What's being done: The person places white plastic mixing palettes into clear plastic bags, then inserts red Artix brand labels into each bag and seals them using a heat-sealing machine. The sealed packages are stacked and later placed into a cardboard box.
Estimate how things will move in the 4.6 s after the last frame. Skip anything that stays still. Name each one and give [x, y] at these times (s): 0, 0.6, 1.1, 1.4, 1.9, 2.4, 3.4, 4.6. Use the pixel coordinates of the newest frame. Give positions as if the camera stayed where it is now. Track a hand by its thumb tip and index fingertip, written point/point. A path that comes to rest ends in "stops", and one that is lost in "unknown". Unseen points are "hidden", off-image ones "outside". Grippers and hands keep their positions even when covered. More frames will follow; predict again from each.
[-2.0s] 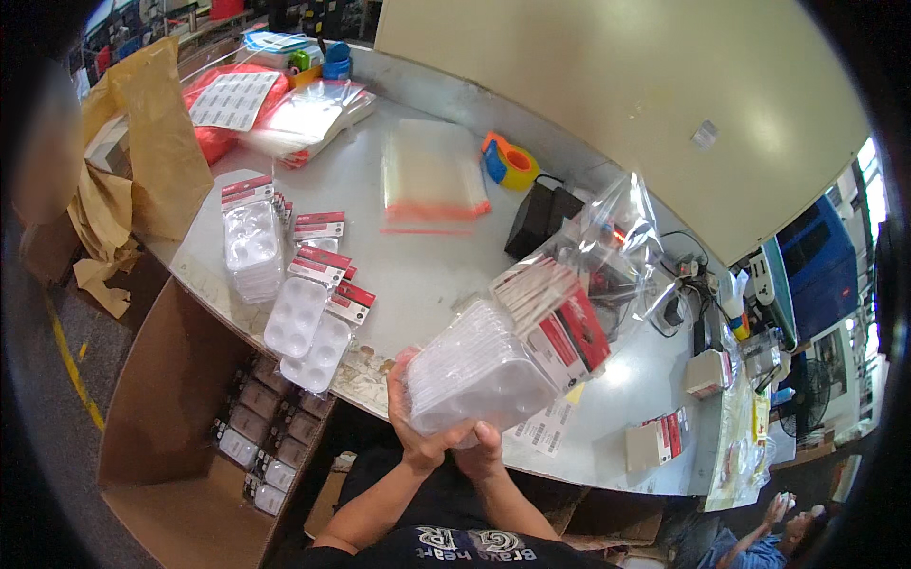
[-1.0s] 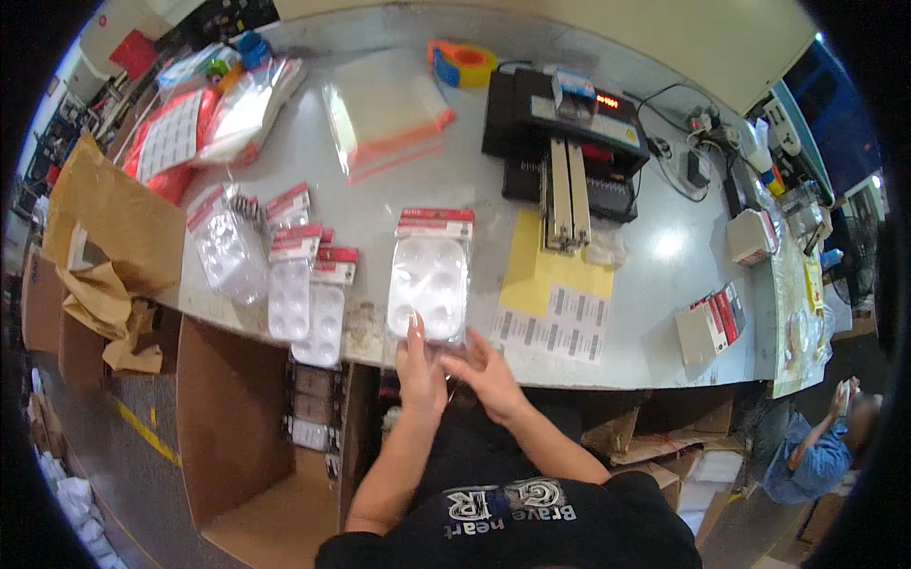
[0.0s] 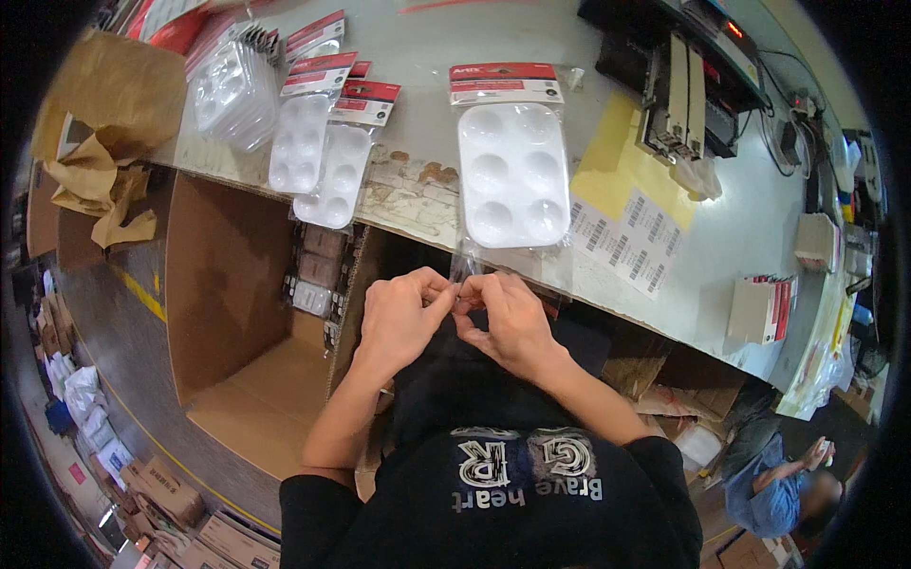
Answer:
bagged stack of white palettes: [511, 161] [496, 158] [533, 383] [499, 355] [511, 320] [504, 174] [509, 131] [509, 131]
yellow barcode label sheet: [632, 196] [632, 196] [632, 196] [632, 196] [632, 196] [632, 196] [591, 279] [611, 273]
left hand: [454, 290]/[446, 292] [439, 296]/[463, 300] [362, 403]/[367, 377] [388, 319]/[392, 333] [445, 315]/[444, 296] [572, 178]/[549, 135] [561, 331]/[558, 308] [577, 284]/[578, 284]
right hand: [469, 320]/[475, 305] [600, 324]/[588, 316] [659, 380]/[660, 380] [601, 322]/[591, 327] [553, 299]/[565, 290] [501, 265]/[482, 237] [591, 301]/[584, 277] [604, 294]/[611, 283]

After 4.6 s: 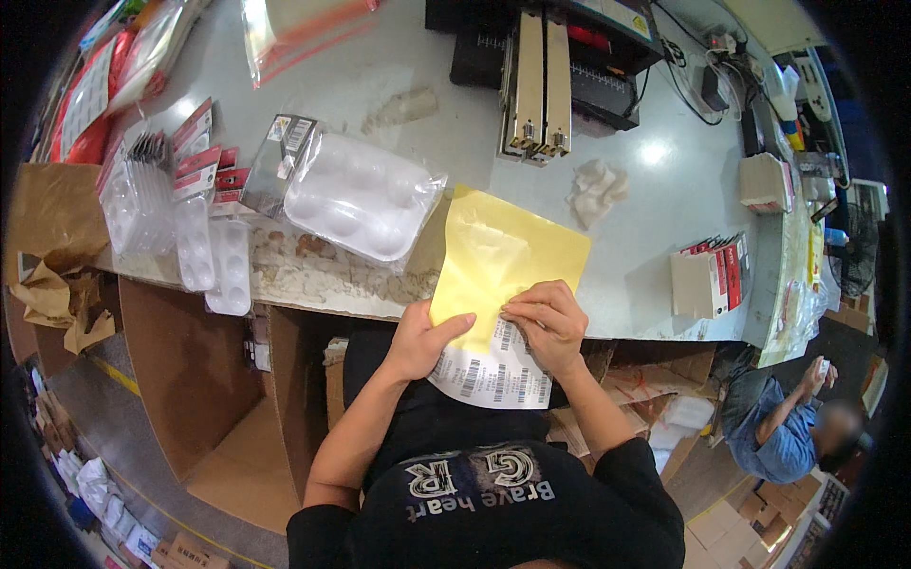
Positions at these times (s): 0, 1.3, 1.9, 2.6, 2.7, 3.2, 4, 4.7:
bagged stack of white palettes: [349, 192] [324, 183] [329, 189] [369, 185] [359, 214] [242, 395] [255, 370] hidden
yellow barcode label sheet: [505, 296] [489, 322] [526, 322] [521, 232] [528, 212] hidden hidden [514, 229]
white barcode sticker: [510, 336] [350, 201] [349, 202] hidden hidden hidden hidden hidden
left hand: [471, 316]/[478, 312] [367, 266]/[342, 213] [306, 246]/[263, 208] [421, 224]/[319, 159] [415, 256]/[319, 164] [247, 393]/[238, 413] [260, 363]/[251, 373] [145, 189]/[168, 201]
right hand: [509, 315]/[512, 304] [374, 172]/[382, 162] [532, 320]/[532, 291] [485, 194]/[477, 159] [494, 197]/[491, 172] [349, 248]/[338, 200] [378, 268]/[369, 218] [253, 221]/[315, 195]

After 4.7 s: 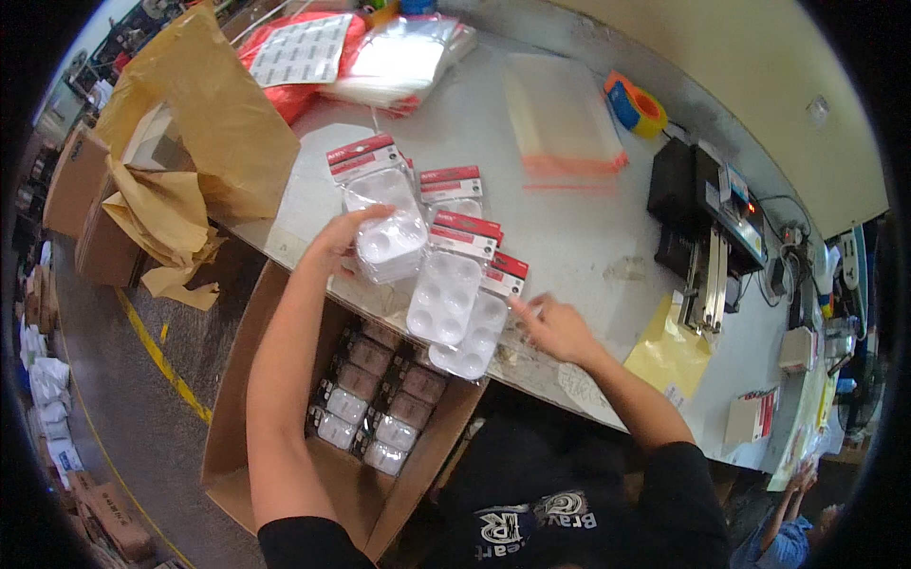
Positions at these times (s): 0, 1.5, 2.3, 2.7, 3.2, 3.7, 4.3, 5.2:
stack of white palettes with red Artix headers: [384, 216] [541, 347] [556, 348] [536, 405] [541, 449] [547, 433] [549, 427] [504, 406]
right hand: [509, 304]/[538, 301] [575, 446]/[588, 328] [558, 394]/[595, 305] [573, 446]/[583, 393] [581, 441]/[596, 424] [584, 454]/[585, 438] [580, 460]/[571, 453] [581, 309]/[574, 269]

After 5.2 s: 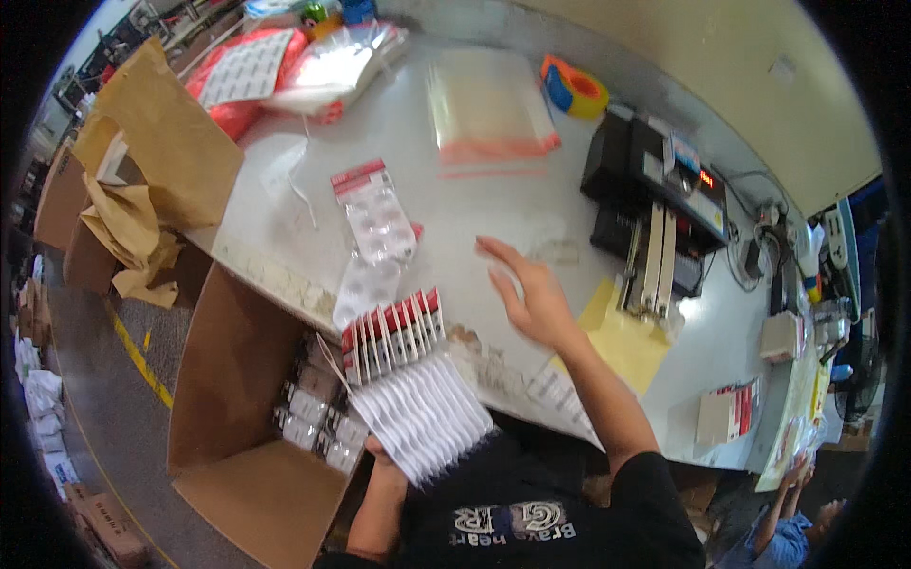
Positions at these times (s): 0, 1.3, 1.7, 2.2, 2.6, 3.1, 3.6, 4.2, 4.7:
stack of white palettes with red Artix headers: [413, 398] [367, 418] [482, 455] [492, 452] [482, 448] stops
clear plastic bag with red strip: hidden [470, 295] [503, 321] [483, 322] [482, 312] [481, 327] [477, 320] [473, 346] [469, 378]
left hand: [409, 448]/[427, 384] [360, 488]/[355, 417] [464, 505]/[444, 412] [483, 500]/[445, 409] [491, 496]/[476, 432] [487, 492]/[459, 426] [477, 476]/[446, 415] [475, 470]/[422, 411] [479, 466]/[427, 410]
right hand: [489, 296]/[480, 253] [481, 336]/[483, 332] [507, 364]/[505, 358] [514, 382]/[515, 384] [482, 391]/[485, 388] [472, 429]/[464, 416] [520, 391]/[521, 372] [515, 440]/[521, 435] [487, 447]/[485, 419]

